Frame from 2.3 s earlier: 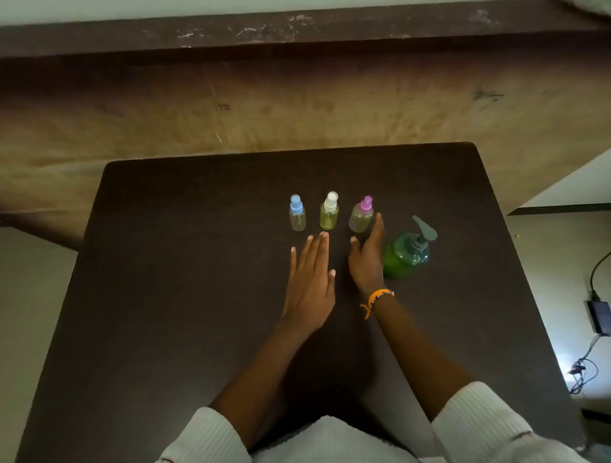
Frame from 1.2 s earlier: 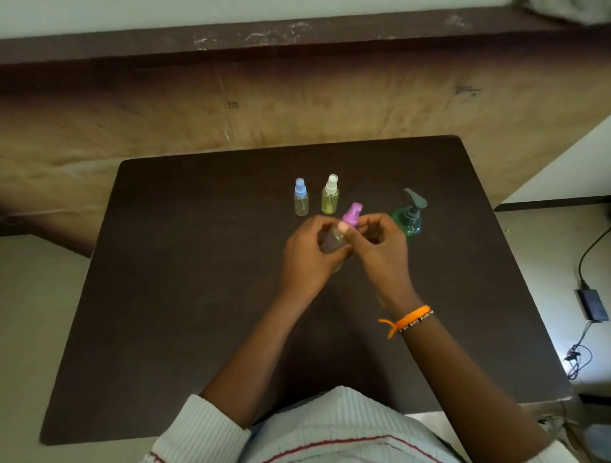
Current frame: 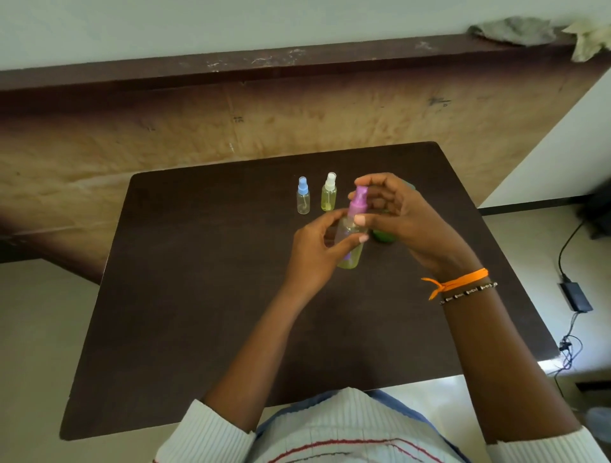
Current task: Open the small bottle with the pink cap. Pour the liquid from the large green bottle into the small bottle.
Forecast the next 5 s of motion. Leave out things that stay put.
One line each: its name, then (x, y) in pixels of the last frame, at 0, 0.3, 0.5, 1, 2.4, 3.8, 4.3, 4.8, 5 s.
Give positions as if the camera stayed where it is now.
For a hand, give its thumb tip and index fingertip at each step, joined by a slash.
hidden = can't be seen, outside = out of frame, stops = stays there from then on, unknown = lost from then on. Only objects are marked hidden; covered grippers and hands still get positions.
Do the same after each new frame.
small clear plastic bottle: (350, 242) (365, 244) (373, 250) (370, 247) (370, 254) (365, 239) (370, 226) stops
pink spray cap with tube: (359, 200) (375, 200) (392, 190) (439, 190) (417, 237) (417, 237) hidden hidden hidden
large green pump bottle: (385, 231) (385, 231) (385, 231) (385, 231) (385, 231) (385, 231) (394, 242) (391, 244) (390, 246)
left hand: (367, 233)/(357, 206) (381, 232)/(372, 211) (386, 243)/(382, 222) (383, 244)/(381, 223) (379, 247)/(377, 231) (383, 244)/(375, 223) (388, 234)/(377, 212) stops
right hand: (353, 222)/(353, 187) (371, 218)/(370, 193) (387, 207)/(385, 179) (432, 199)/(439, 183) (415, 232)/(431, 217) (426, 206)/(423, 205) (394, 193)/(385, 214) (396, 187)/(383, 207) (397, 190)/(386, 206)

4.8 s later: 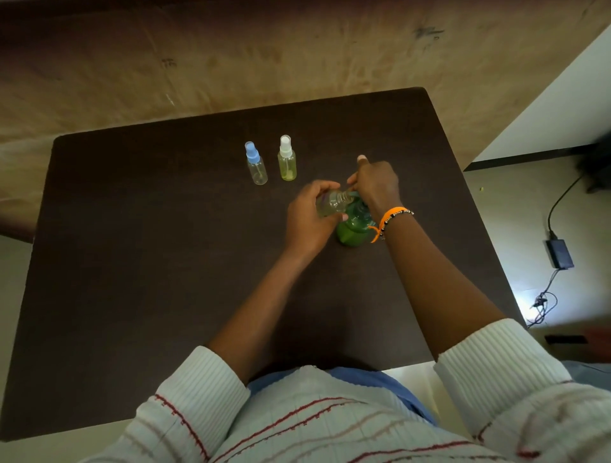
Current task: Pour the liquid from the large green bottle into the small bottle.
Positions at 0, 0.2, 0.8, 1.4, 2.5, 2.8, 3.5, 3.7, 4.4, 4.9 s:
right hand: (361, 155)/(346, 181) (364, 158)/(352, 177) (365, 154)/(349, 182) (351, 163)/(342, 185) (355, 166)/(347, 184) (352, 164)/(348, 182) (360, 169)/(353, 183) (356, 166)/(350, 183) stops

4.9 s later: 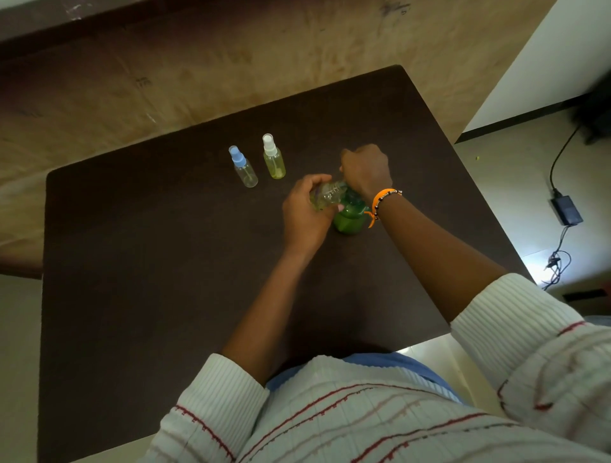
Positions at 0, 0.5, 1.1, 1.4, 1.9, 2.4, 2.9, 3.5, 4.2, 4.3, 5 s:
right hand: (340, 154)/(339, 169) (340, 153)/(340, 165) (339, 150)/(343, 165) (339, 147)/(341, 165) (335, 148)/(339, 166) (335, 149)/(339, 167) (326, 154)/(328, 176) (341, 156)/(338, 172) (337, 154)/(337, 169) (334, 152)/(332, 169) (337, 159)/(342, 166)

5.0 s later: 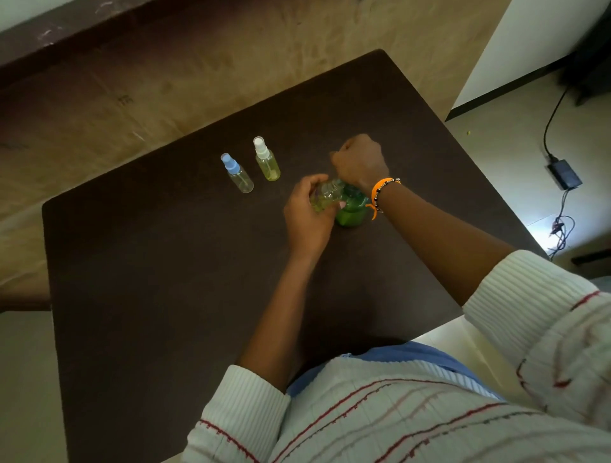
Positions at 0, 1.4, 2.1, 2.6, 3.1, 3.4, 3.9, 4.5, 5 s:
right hand: (331, 154)/(337, 159) (329, 151)/(332, 163) (336, 153)/(345, 162) (334, 147)/(341, 162) (333, 145)/(339, 159) (321, 141)/(331, 161) (320, 142)/(332, 161) (331, 146)/(338, 160) (331, 147)/(338, 160)

